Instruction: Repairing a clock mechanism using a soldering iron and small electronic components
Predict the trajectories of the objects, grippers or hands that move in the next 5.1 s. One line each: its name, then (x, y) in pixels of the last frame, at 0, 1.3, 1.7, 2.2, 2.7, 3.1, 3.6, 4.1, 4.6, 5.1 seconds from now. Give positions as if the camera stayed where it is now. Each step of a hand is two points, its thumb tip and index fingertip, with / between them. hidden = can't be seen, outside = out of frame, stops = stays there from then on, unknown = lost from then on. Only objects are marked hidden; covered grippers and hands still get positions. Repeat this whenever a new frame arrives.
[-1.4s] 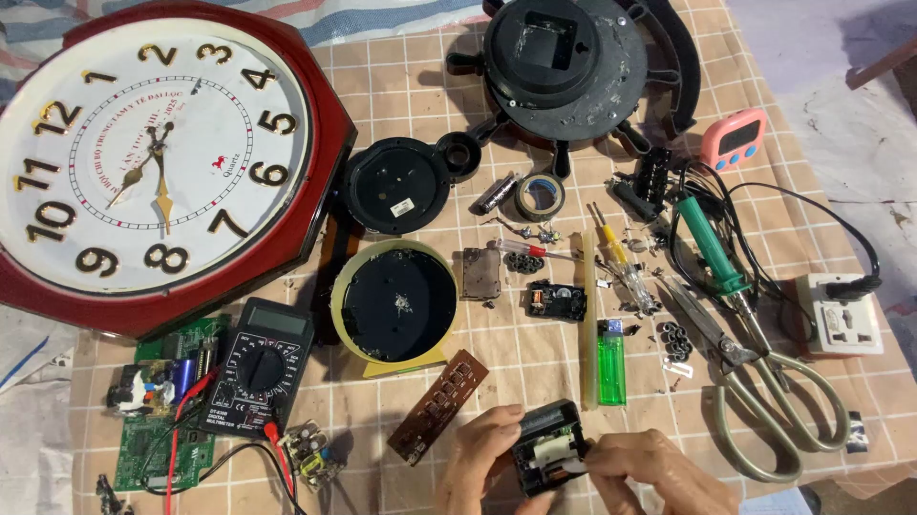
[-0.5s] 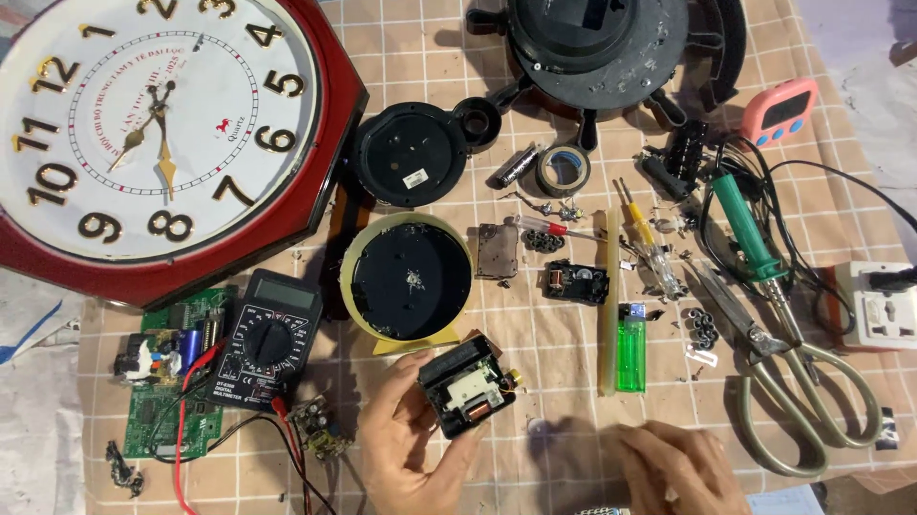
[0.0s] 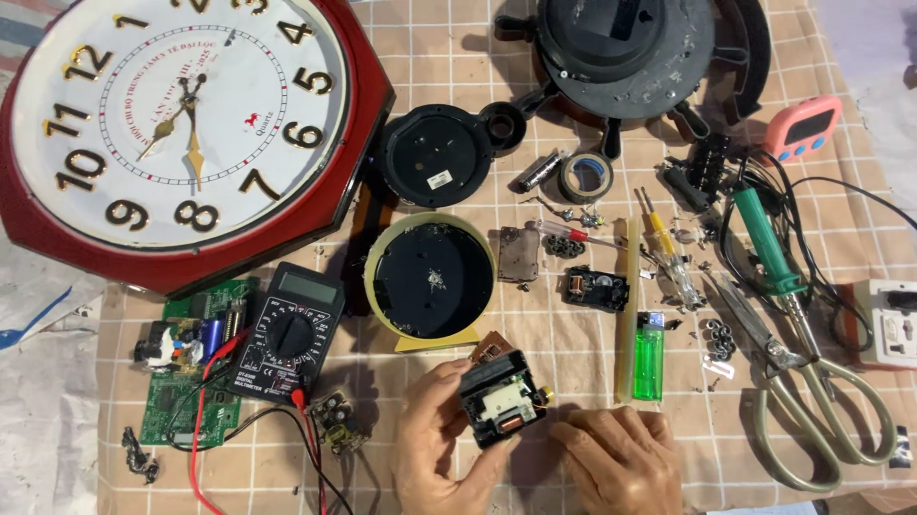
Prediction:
black clock movement case: (500, 398) (577, 452) (598, 465) (593, 453) (600, 450) (600, 452) (580, 443) (582, 443) (546, 422) (443, 405)
white gear plate with copper coil: (504, 406) (580, 464) (600, 476) hidden hidden hidden hidden (586, 455) (552, 433) (450, 414)
small white plastic gear: hidden hidden hidden (611, 478) (608, 481) (606, 476) (596, 461) (580, 457) (542, 436) (439, 415)
left hand: (518, 437)/(450, 374) (575, 492)/(544, 439) (571, 498)/(579, 468) (584, 488)/(575, 461) (578, 480)/(576, 450) (580, 485)/(574, 446) (589, 445)/(577, 432) (585, 479)/(555, 422) (531, 440)/(508, 395) (411, 410)/(402, 391)
right hand: (557, 435)/(551, 421) outside (639, 512)/(636, 514) (623, 488)/(626, 485) (618, 467)/(629, 474) (610, 464)/(624, 458) (604, 455)/(608, 452) (679, 452)/(677, 441) (717, 438)/(718, 434) (688, 436)/(689, 436)

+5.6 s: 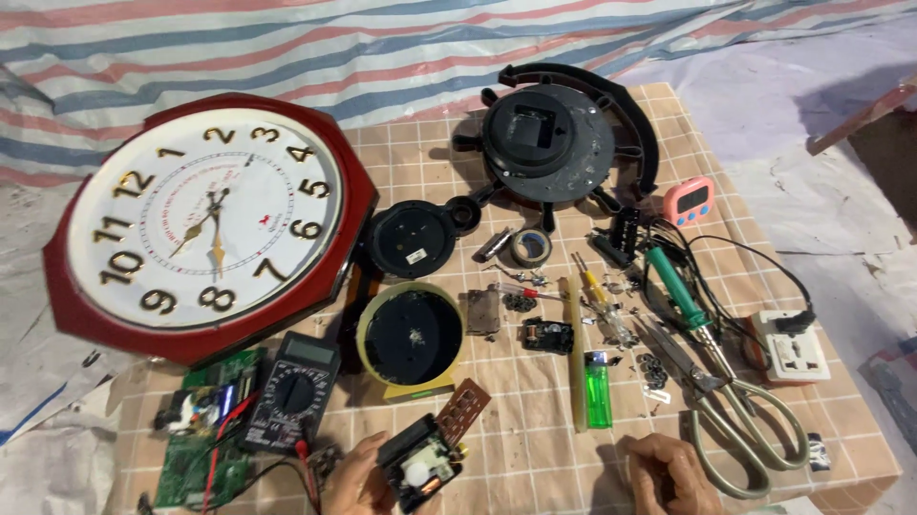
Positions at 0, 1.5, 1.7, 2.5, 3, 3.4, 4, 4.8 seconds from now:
black clock movement case: (418, 463) (353, 492) (353, 493) (458, 432) (476, 435) (492, 432) (475, 420) (494, 441)
translucent square plastic cover: (483, 312) hidden (482, 297) (546, 385) (522, 372) stops
white gear plate with copper coil: (426, 471) (362, 501) (361, 501) (464, 439) (482, 442) (494, 442) (476, 428) (491, 441)
small white plastic gear: (417, 473) (351, 508) (352, 508) (456, 445) (475, 449) (491, 451) (470, 435) hidden
left hand: (372, 458)/(384, 439) (304, 491)/(317, 469) (303, 495)/(312, 477) (422, 448)/(425, 423) (442, 439)/(446, 421) (459, 440)/(467, 430) (463, 434)/(447, 411) (448, 449)/(459, 418)
right hand: (639, 457)/(634, 448) (485, 342)/(467, 282) (482, 326)/(484, 266) (535, 407)/(542, 367) (557, 486)/(573, 452) (501, 455)/(538, 418) (508, 450)/(540, 429) (512, 454)/(543, 425)

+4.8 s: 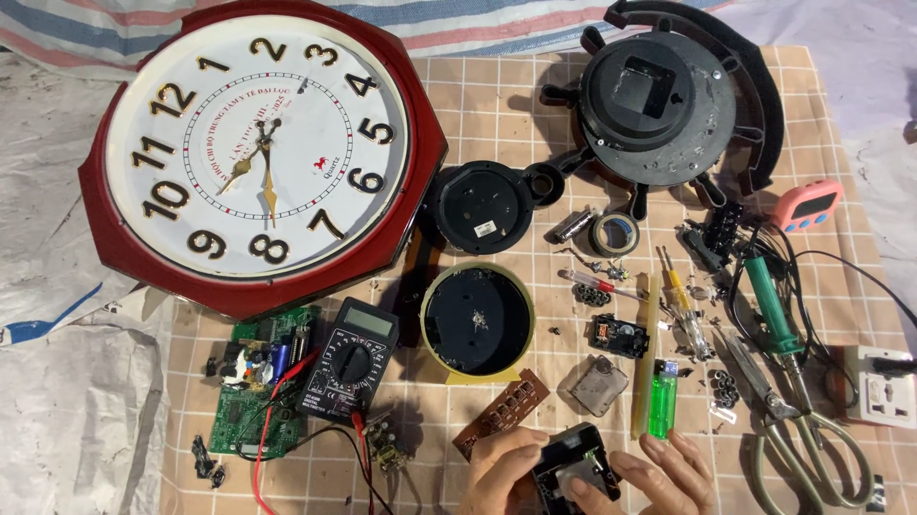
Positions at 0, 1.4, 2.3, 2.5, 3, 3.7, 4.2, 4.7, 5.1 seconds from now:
black clock movement case: (573, 466) (581, 505) (557, 503) (539, 494) (566, 484) (578, 452) (556, 466) (492, 484) (485, 484)
translucent square plastic cover: (598, 385) (598, 385) (598, 385) (598, 385) (598, 385) (598, 385) (598, 385) (593, 382) (556, 307)
white gear plate with copper coil: (579, 476) outside outside (544, 508) (575, 503) (590, 460) (561, 476) (496, 497) (491, 498)
small white plastic gear: hidden hidden outside (534, 510) (566, 508) (582, 462) (552, 478) (488, 501) (482, 504)
left hand: (532, 477)/(541, 441) (533, 504)/(568, 471) (522, 509)/(557, 453) (506, 472)/(541, 443) (534, 482)/(566, 437) (555, 447)/(573, 412) (557, 488)/(541, 432) (471, 501)/(472, 453) (451, 499)/(469, 447)
right hand: (581, 472)/(623, 454) outside/(615, 460) (689, 511)/(699, 440) (719, 509)/(704, 470) outside/(622, 480) (615, 490)/(614, 462) (610, 494)/(607, 462) (592, 412)/(612, 368) (556, 337)/(566, 290)

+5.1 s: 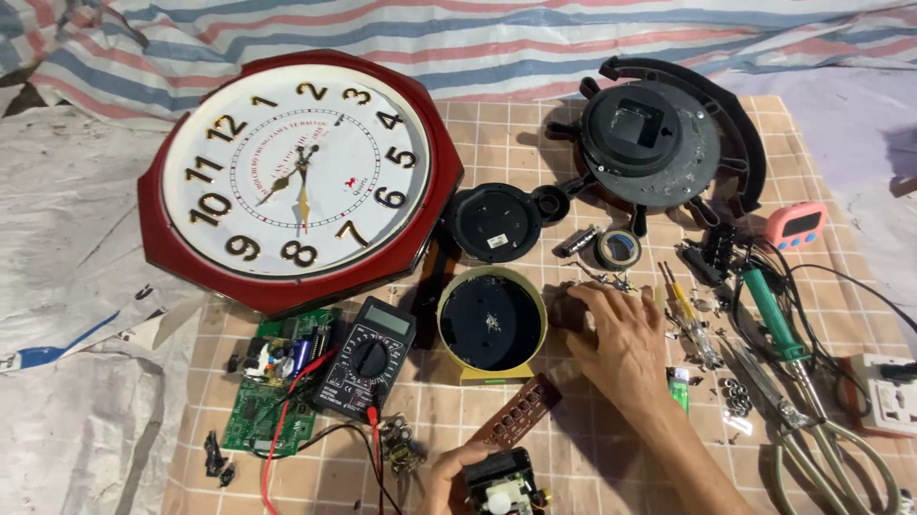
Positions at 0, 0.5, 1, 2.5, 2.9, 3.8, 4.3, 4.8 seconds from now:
black clock movement case: (502, 484) (619, 450) (613, 419) (618, 416) (619, 416) (620, 415) (609, 416) (606, 417)
white gear plate with copper coil: (507, 498) (628, 457) (620, 423) (626, 422) (625, 422) (625, 420) (618, 420) (610, 424)
small white plastic gear: (499, 504) (620, 458) (616, 424) hidden hidden hidden hidden (605, 423)
left hand: (467, 494)/(484, 449) (635, 482)/(605, 410) (627, 457)/(599, 384) (621, 452)/(623, 399) (622, 451)/(626, 399) (620, 450)/(629, 391) (617, 453)/(605, 412) (591, 417)/(586, 424)
right hand: (569, 338)/(577, 289) (686, 452)/(688, 409) (669, 450)/(669, 414) (660, 431)/(656, 425) (660, 434)/(657, 424) (659, 435)/(660, 424) (640, 427)/(636, 416) (643, 430)/(630, 423)

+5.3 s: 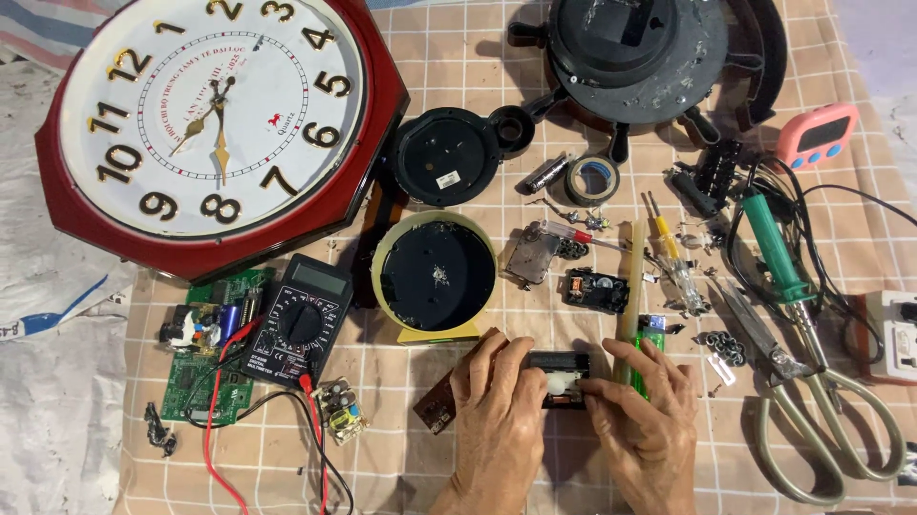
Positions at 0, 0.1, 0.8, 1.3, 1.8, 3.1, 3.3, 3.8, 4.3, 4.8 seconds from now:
white gear plate with copper coil: (562, 386) (563, 388) (568, 388) (568, 390) (571, 387) (562, 308) (565, 307) (563, 302) (565, 308) (556, 305)
small white plastic gear: (555, 385) (556, 386) hidden hidden hidden hidden hidden hidden hidden (550, 305)
left hand: (541, 382)/(535, 392) (543, 385)/(535, 393) (552, 398)/(561, 370) (562, 399)/(547, 393) (567, 403)/(547, 396) (553, 315)/(554, 311) (546, 311)/(558, 308) (530, 313)/(551, 303) (528, 313)/(553, 326) (565, 423)/(538, 345)
right hand: (594, 398)/(582, 388) (593, 398)/(582, 389) (584, 392)/(587, 389) (588, 393)/(588, 385) (639, 395)/(633, 383) (643, 389)/(645, 380) (647, 390)/(645, 383) (645, 398)/(644, 389) (639, 400)/(642, 389) (610, 404)/(610, 368)

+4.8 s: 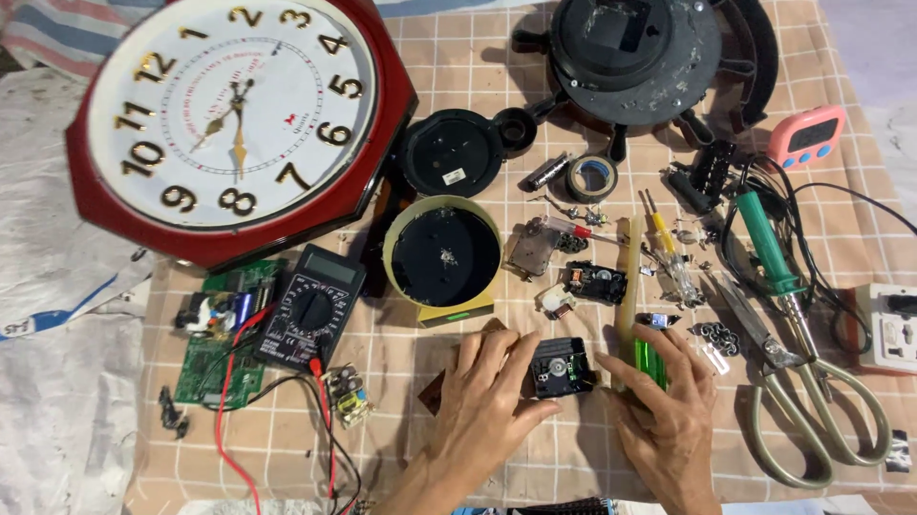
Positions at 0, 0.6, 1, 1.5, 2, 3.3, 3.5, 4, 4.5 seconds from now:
black clock movement case: (560, 368) (563, 379) (568, 409) (567, 418) (571, 425) (558, 425) (555, 426) (565, 436) (561, 434)
left hand: (561, 410)/(536, 333) (543, 400)/(537, 344) (569, 432)/(543, 366) (570, 447)/(549, 388) (575, 455)/(555, 400) (555, 442)/(536, 386) (549, 444)/(534, 388) (567, 461)/(548, 407) (561, 460)/(542, 409)
right hand: (605, 392)/(605, 357) (594, 390)/(600, 378) (609, 434)/(611, 446) (614, 429)/(615, 409) (610, 427)/(605, 418) (591, 431)/(592, 438) (574, 449)/(574, 432) (582, 432)/(581, 427) (572, 444)/(574, 436)

